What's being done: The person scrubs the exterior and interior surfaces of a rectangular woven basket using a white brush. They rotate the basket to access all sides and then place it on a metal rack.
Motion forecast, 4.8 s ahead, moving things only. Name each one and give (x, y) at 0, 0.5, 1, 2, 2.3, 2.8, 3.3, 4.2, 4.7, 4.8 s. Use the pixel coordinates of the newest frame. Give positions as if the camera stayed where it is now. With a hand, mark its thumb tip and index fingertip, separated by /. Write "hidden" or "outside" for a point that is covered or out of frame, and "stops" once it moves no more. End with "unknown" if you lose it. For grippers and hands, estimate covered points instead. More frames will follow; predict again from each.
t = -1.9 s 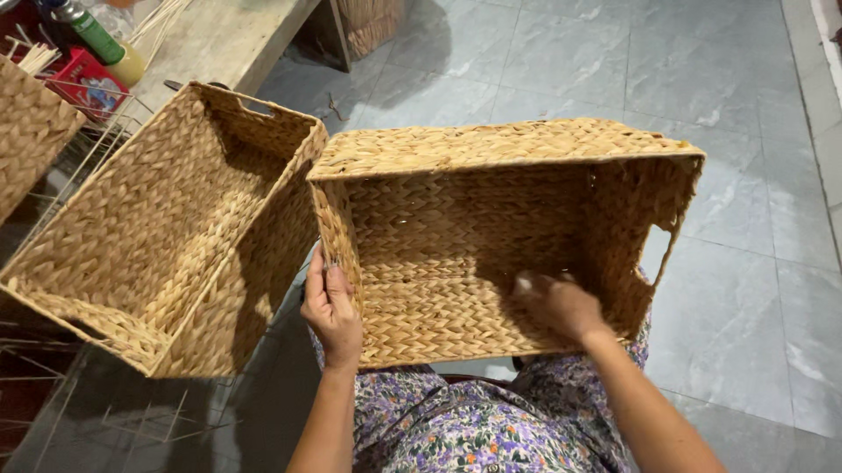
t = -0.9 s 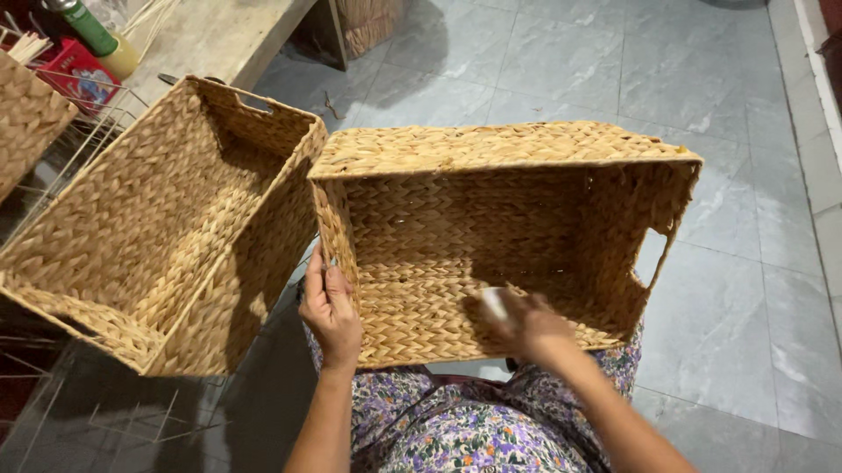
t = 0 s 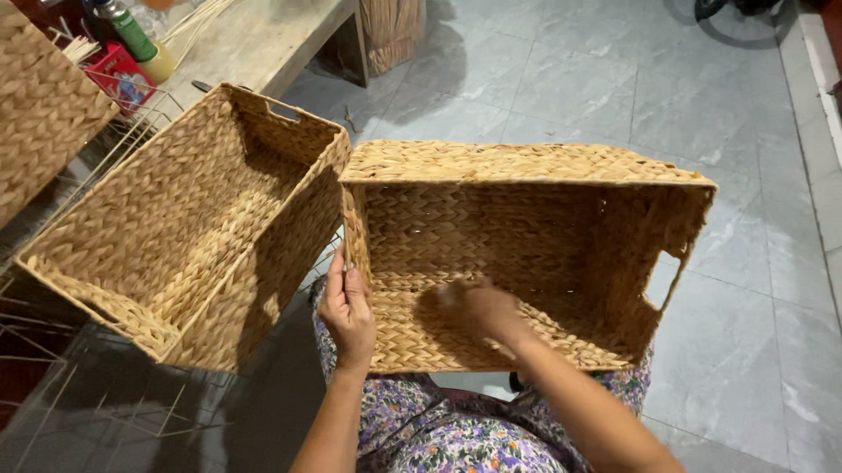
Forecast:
rectangular woven basket: (516, 256) (515, 253) (517, 254) (512, 252) (512, 251) (506, 252) (510, 252) (510, 252) (486, 222) (445, 209)
white scrub brush: (451, 297) (479, 290) (392, 323) (399, 332) (489, 314) (463, 302) (558, 296) (548, 302) (560, 283) (550, 296)
left hand: (352, 270)/(342, 243) (351, 271)/(342, 244) (352, 270)/(342, 244) (352, 272)/(341, 245) (352, 273)/(343, 246) (351, 271)/(342, 245) (353, 269)/(344, 242) (351, 275)/(343, 251) (367, 209)/(363, 176) (388, 197)/(386, 159)
right hand: (441, 296)/(454, 283) (470, 301)/(498, 286) (391, 333)/(400, 299) (399, 346)/(405, 308) (488, 331)/(493, 298) (464, 311)/(479, 299) (540, 305)/(549, 298) (536, 303)/(544, 288) (553, 294)/(576, 260) (549, 297)/(572, 265)

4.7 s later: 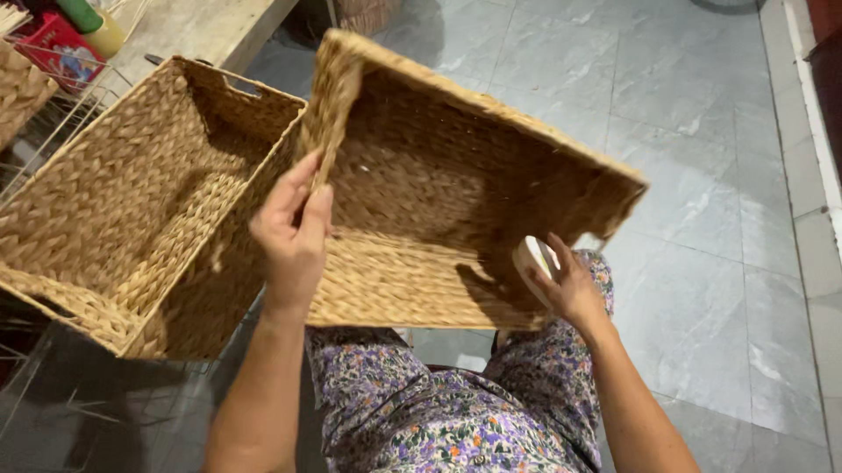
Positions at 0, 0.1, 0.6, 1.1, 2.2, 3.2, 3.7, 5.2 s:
rectangular woven basket: (454, 204) (410, 192) (448, 189) (453, 215) (448, 214) (464, 209) stops
white scrub brush: (535, 263) (526, 276) (483, 284) (460, 323) (489, 304) (413, 324) (492, 295) (494, 289)
left hand: (328, 194)/(322, 158) (348, 180)/(345, 139) (446, 87)/(464, 71) (466, 58)/(467, 48) (339, 240)/(308, 194) (348, 214)/(306, 169) (345, 223)/(303, 182) (344, 225)/(303, 186)
right hand: (529, 274)/(552, 239) (525, 277)/(547, 244) (482, 307)/(493, 273) (456, 331)/(458, 300) (472, 322)/(489, 314) (420, 338)/(408, 310) (497, 310)/(494, 290) (504, 308)/(495, 283)

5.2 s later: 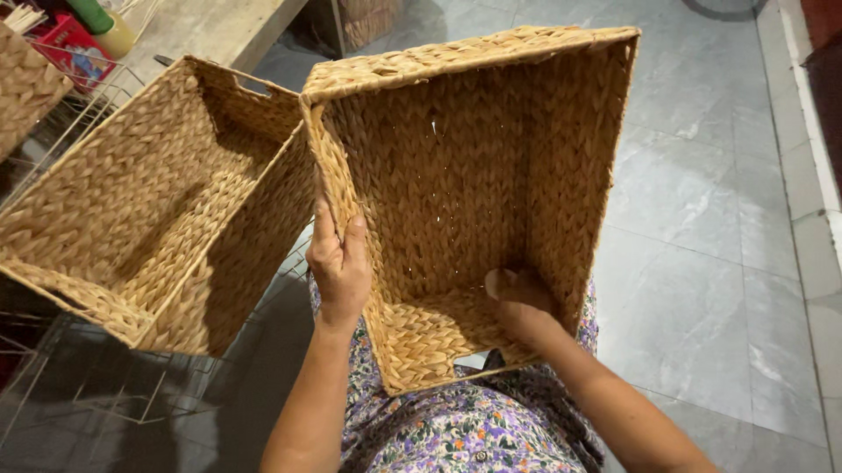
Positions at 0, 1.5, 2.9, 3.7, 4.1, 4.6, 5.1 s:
white scrub brush: (499, 284) (494, 284) (510, 297) (505, 305) (444, 303) (413, 312) (498, 288)
right hand: (509, 302)/(499, 278) (493, 299)/(495, 282) (491, 335)/(513, 306) (507, 328)/(492, 299) (436, 313)/(438, 291) (418, 320)/(416, 303) (491, 290)/(498, 282)

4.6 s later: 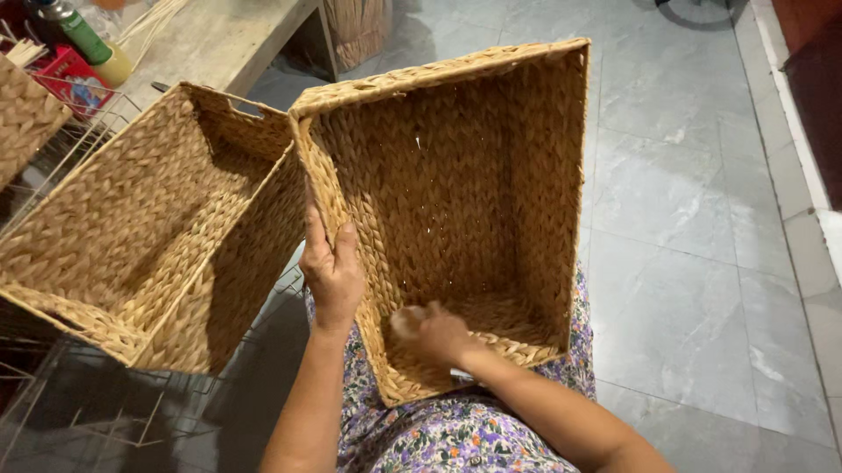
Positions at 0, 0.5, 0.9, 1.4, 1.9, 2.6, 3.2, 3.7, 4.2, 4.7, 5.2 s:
rectangular woven basket: (450, 217) (453, 217) (448, 218) (469, 194) (486, 258) (476, 256) (474, 250) (472, 246) (467, 243) (469, 251) (461, 259)
white scrub brush: (408, 323) (491, 295) (491, 298) (450, 292) (473, 302) (456, 298) (413, 322) (526, 277) (483, 283) (511, 284) (497, 292)
left hand: (346, 224)/(311, 189) (352, 231)/(310, 192) (373, 308)/(344, 270) (371, 208)/(391, 149) (402, 199)/(471, 181) (422, 201)/(435, 179) (432, 201)/(423, 167) (431, 207)/(424, 173) (417, 209)/(413, 170) (330, 207)/(281, 173) (316, 239)/(274, 195)
right hand: (414, 331)/(411, 314) (484, 298)/(490, 290) (483, 311)/(486, 287) (449, 300)/(453, 264) (469, 310)/(478, 281) (457, 306)/(476, 304) (407, 324)/(426, 313) (517, 280)/(535, 280) (469, 289)/(480, 287) (502, 290)/(510, 270) (487, 299)/(503, 278)

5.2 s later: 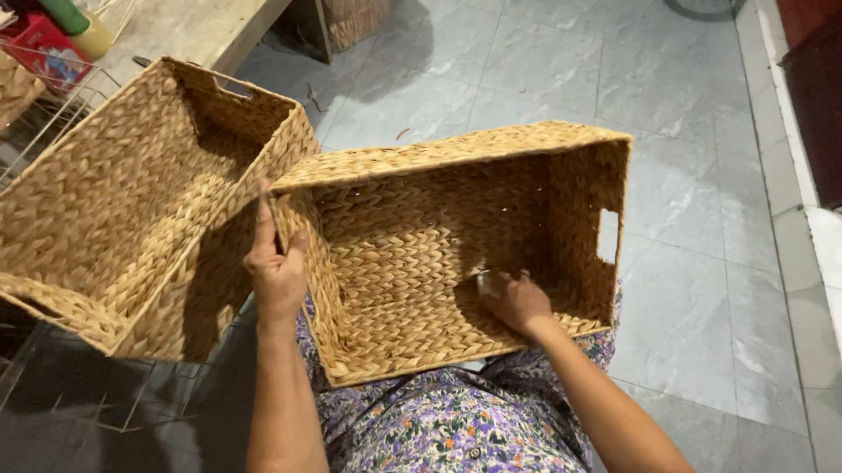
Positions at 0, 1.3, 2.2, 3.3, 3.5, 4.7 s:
rectangular woven basket: (454, 252) (460, 251) (467, 247) stops
white scrub brush: (489, 284) (471, 301) (516, 277) (454, 291) (407, 308) (506, 296)
left hand: (305, 228)/(261, 182) (312, 226)/(271, 190) (313, 227)/(272, 190) (316, 226)/(274, 188) (312, 225)/(270, 187) (319, 226)/(278, 191)
right hand: (479, 291)/(495, 270) (469, 305)/(476, 296) (507, 277)/(515, 280) (446, 290)/(461, 283) (403, 309)/(435, 307) (494, 296)/(505, 286)

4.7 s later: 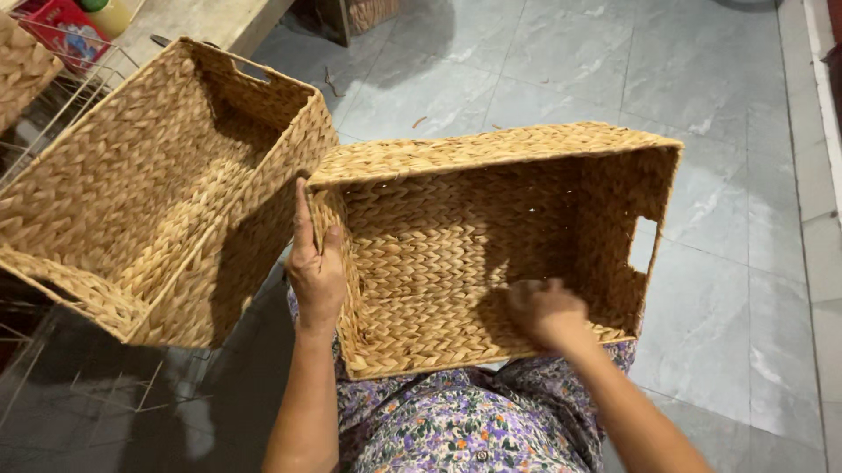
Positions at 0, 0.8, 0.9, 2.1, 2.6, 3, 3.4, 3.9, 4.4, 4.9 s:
white scrub brush: (524, 297) (524, 287) (451, 300) (462, 289) (446, 321) (535, 304) (548, 298) (528, 294) (446, 315) (420, 327)
right hand: (512, 297)/(523, 286) (514, 290)/(528, 280) (437, 294)/(454, 285) (459, 297)/(456, 277) (446, 323)/(454, 302) (528, 319)/(549, 319) (539, 305)/(549, 292) (517, 295)/(526, 283) (432, 330)/(437, 311) (427, 341)/(416, 320)

